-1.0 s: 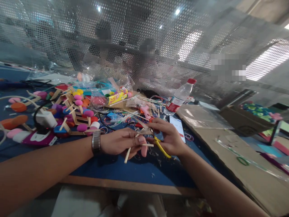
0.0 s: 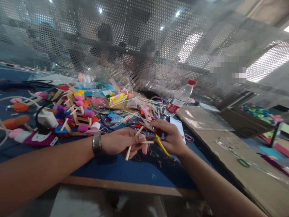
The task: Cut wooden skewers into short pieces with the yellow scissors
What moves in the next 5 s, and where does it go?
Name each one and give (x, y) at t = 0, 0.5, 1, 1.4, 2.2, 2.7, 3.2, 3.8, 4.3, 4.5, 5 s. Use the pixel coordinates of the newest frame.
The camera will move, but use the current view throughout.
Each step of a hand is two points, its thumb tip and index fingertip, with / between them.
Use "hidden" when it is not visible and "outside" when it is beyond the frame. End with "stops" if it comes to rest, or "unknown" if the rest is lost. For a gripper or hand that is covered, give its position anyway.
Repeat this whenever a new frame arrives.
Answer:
yellow and red handled scissors: (154, 134) (157, 127) (153, 134) (153, 132) (155, 137) (152, 141) (156, 133) (155, 135) (152, 144) (150, 144) (150, 148)
bunch of short wooden skewer pieces: (135, 142) (135, 132) (137, 132) (137, 131) (142, 143) (139, 146) (140, 134) (142, 131) (142, 140) (141, 140) (142, 143)
left hand: (150, 136)/(143, 154) (144, 122)/(141, 134) (149, 125)/(141, 136) (147, 127)/(139, 140) (154, 148)/(135, 156) (152, 156)/(143, 163) (153, 136)/(137, 136) (151, 131)/(139, 132) (150, 138)/(141, 138) (149, 139)/(142, 139) (151, 143)/(145, 144)
right hand: (146, 136)/(145, 127) (146, 133)/(146, 126) (139, 143)/(143, 130) (141, 137)/(144, 130) (142, 147)/(144, 139) (141, 151)/(142, 143) (143, 139)/(146, 134) (142, 140)/(144, 133) (143, 157)/(137, 122) (141, 157)/(135, 126) (140, 162)/(134, 130)

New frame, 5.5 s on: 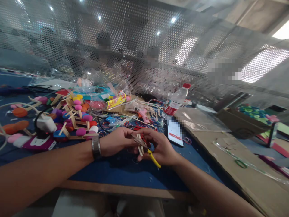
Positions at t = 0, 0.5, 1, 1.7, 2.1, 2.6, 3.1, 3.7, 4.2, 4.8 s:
yellow and red handled scissors: (146, 150) (144, 149) (146, 149) (148, 142) (152, 131) (151, 131) (148, 134) (148, 134) (151, 131) (148, 134)
bunch of short wooden skewer pieces: (140, 145) (139, 147) (140, 146) (137, 132) (135, 125) (132, 129) stops
left hand: (147, 144)/(141, 146) (144, 148)/(140, 130) (147, 148)/(143, 133) (145, 138)/(139, 140) (139, 126)/(138, 131) (136, 121)/(135, 131) (138, 126)/(140, 132) (138, 125)/(141, 132) (136, 122)/(135, 123) (137, 123)/(133, 130)

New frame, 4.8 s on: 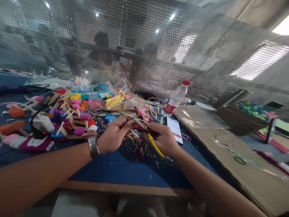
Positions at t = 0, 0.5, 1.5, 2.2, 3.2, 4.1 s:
left hand: (136, 121)/(132, 129) (135, 119)/(134, 124) (135, 121)/(133, 126) (135, 120)/(135, 124) (134, 119)/(134, 125) (134, 119)/(133, 125)

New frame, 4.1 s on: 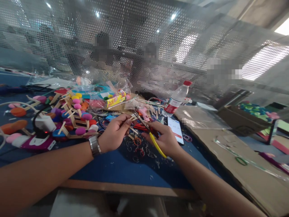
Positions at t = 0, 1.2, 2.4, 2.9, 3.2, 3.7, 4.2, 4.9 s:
bunch of short wooden skewer pieces: (131, 124) (132, 124) (132, 124) (134, 130) (136, 132) stops
left hand: (135, 119)/(133, 125) (136, 120)/(135, 124) (136, 120)/(135, 125) (137, 122)/(138, 131) (140, 126)/(137, 135) (139, 125)/(138, 133) (140, 126)/(140, 132) (139, 126)/(141, 132)

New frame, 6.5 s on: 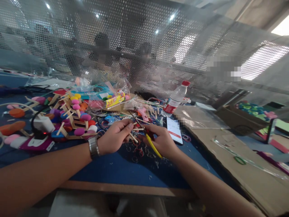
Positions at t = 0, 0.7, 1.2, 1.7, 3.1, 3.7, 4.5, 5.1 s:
yellow and red handled scissors: (145, 133) (150, 131) (150, 131) (143, 139) (144, 141) stops
bunch of short wooden skewer pieces: (134, 132) (137, 131) (137, 134) (134, 137) (136, 139) stops
left hand: (137, 124)/(136, 131) (141, 128)/(134, 137) (145, 133)/(139, 143) (144, 132)/(142, 138) (144, 136)/(140, 143) (147, 138)/(140, 141) stops
right hand: (138, 135)/(138, 130) (137, 137)/(139, 129) (138, 138)/(141, 130) (133, 149)/(135, 123) (133, 146)/(135, 126) (133, 149)/(135, 127) (134, 150)/(136, 136) (133, 149)/(134, 128)

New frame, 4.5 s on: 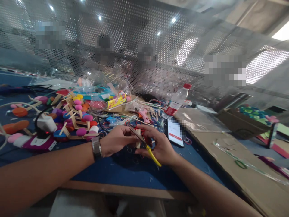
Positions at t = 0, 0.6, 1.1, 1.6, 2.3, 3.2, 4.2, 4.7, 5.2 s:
yellow and red handled scissors: (146, 144) (145, 143) (146, 145) (145, 144) (144, 142) (154, 130) (150, 133) (152, 131) (163, 121)
bunch of short wooden skewer pieces: (138, 140) (137, 140) (138, 141) (138, 141) (137, 139) (139, 144) (133, 155) stops
left hand: (147, 141)/(140, 142) (147, 141)/(140, 141) (147, 144)/(140, 143) (147, 143)/(140, 140) (147, 141)/(140, 140) (140, 146)/(138, 147) (130, 158)/(135, 160) stops
right hand: (135, 152)/(137, 137) (134, 150)/(135, 129) (134, 151)/(135, 131) (134, 151)/(136, 131) (134, 150)/(134, 130) (142, 135)/(145, 121) (139, 139)/(142, 125) (140, 136)/(143, 124) (156, 114)/(150, 119)

